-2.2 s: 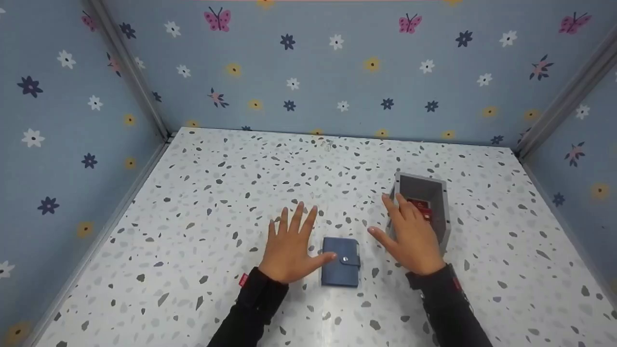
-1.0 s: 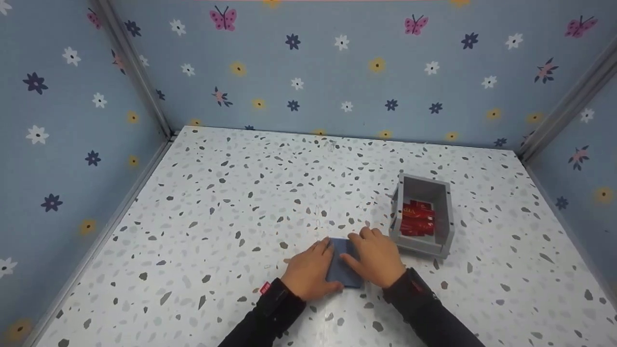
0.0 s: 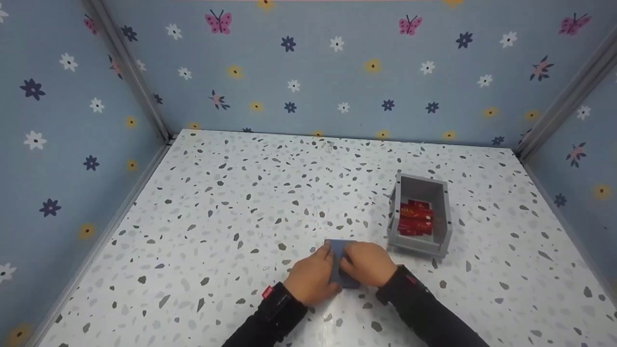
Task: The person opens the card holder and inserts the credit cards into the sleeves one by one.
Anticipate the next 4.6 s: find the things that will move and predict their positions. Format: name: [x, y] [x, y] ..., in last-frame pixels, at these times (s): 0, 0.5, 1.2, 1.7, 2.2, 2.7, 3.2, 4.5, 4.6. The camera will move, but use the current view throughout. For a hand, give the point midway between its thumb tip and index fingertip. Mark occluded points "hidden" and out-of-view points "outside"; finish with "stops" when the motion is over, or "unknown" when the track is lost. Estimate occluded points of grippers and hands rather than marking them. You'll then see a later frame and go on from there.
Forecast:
blue card holder: [339, 262] [344, 263] [345, 264] [342, 252] [344, 249] [336, 265] stops
left hand: [328, 263] [328, 262] [331, 262] [355, 273] [353, 267] [307, 251] [304, 260] stops
right hand: [339, 256] [356, 249] [367, 259] [367, 261] [369, 261] [369, 262] [370, 262] [395, 200] [397, 198]

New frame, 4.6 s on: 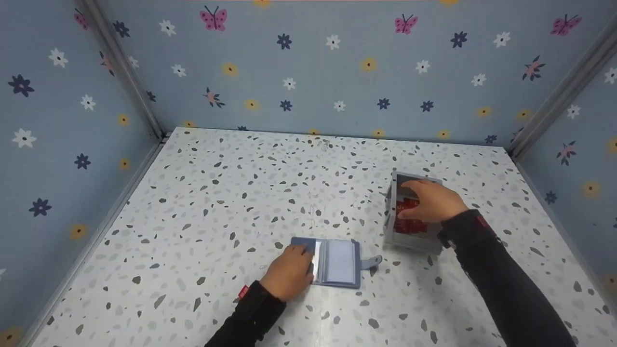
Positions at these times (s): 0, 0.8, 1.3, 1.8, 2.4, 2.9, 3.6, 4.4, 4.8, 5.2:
red VIP credit card: hidden hidden hidden hidden [407, 204] [397, 190] [331, 241] [340, 251] stops
left hand: [304, 258] [304, 259] [304, 259] [304, 259] [304, 258] [304, 259] [304, 258] [305, 259] [308, 257] [321, 234]
right hand: [393, 196] [389, 203] [394, 212] [401, 200] [405, 194] [395, 180] [334, 231] [341, 241] stops

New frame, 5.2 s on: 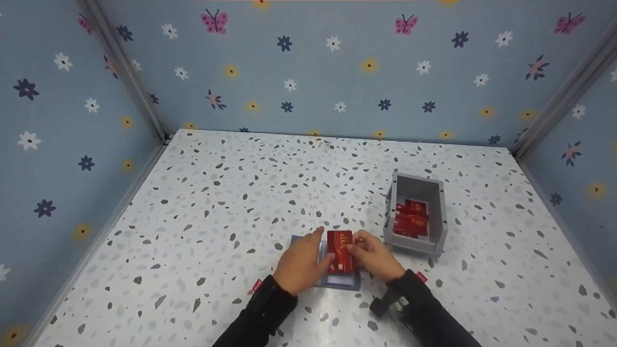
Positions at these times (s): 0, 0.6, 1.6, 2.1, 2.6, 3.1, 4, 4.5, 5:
blue card holder: [332, 280] [332, 280] [332, 280] [332, 280] [328, 265] [331, 266] [337, 266] [333, 268] [330, 266]
red VIP credit card: [339, 252] [339, 252] [317, 245] [310, 248] [311, 253] [317, 258] [327, 263] [333, 264] [337, 264]
left hand: [320, 236] [325, 233] [303, 227] [297, 229] [298, 234] [302, 240] [313, 246] [318, 251] [326, 246]
right hand: [342, 242] [341, 245] [338, 239] [338, 244] [339, 254] stops

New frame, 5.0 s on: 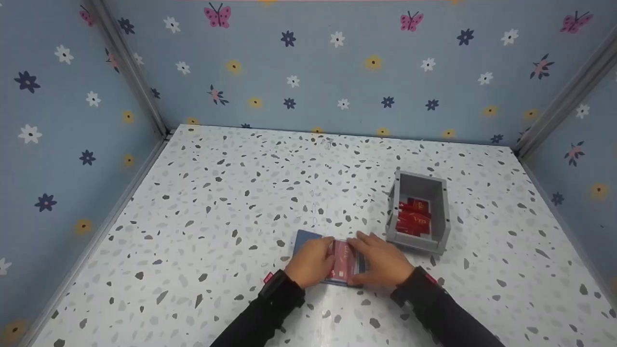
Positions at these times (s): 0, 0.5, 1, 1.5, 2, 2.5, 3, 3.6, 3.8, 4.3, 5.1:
red VIP credit card: hidden hidden hidden hidden hidden hidden hidden hidden hidden [407, 211] [409, 188]
left hand: [328, 243] [319, 255] [316, 260] stops
right hand: [342, 255] [339, 254] [350, 224] [383, 189] [395, 183] [394, 195] [395, 199] [399, 212] [400, 211] [403, 203] [408, 174]

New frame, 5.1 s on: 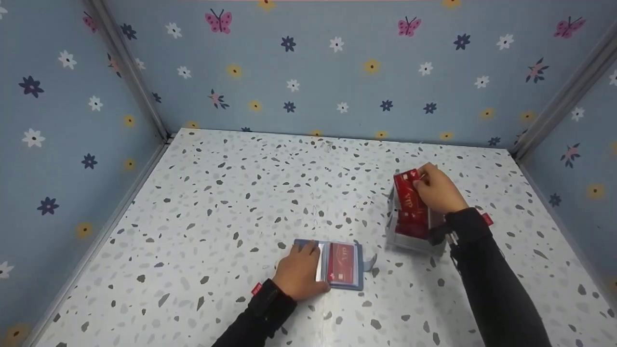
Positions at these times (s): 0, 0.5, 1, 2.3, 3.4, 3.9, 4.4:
blue card holder: [330, 264] [330, 265] [330, 265] [310, 254] [330, 263] stops
red VIP credit card: [341, 263] [341, 263] [341, 263] hidden hidden [312, 259] [313, 262]
red VIP credit card: [409, 190] [361, 225] [352, 247] [360, 251] [361, 250] [356, 252] [345, 257]
left hand: [317, 263] [317, 263] [317, 263] [341, 259] [318, 248] [299, 236] [298, 241]
right hand: [408, 176] [360, 212] [351, 233] [360, 237] [360, 237] [356, 239] [343, 245]

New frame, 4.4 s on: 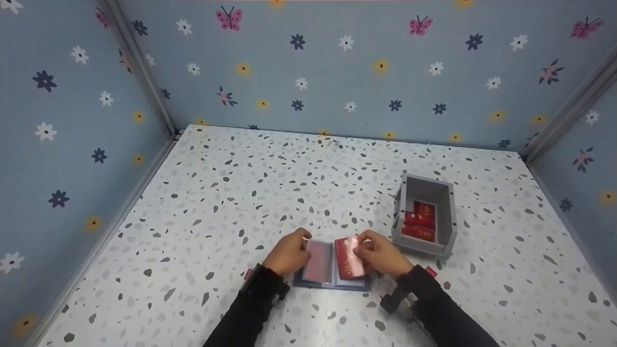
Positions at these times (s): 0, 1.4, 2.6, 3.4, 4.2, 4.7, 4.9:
red VIP credit card: [350, 257] [330, 262] [322, 264] [329, 267] stops
left hand: [303, 240] [305, 242] [313, 246] [327, 261] stops
right hand: [349, 245] [332, 248] [327, 243] [349, 206] [397, 183] [405, 194] [402, 202]

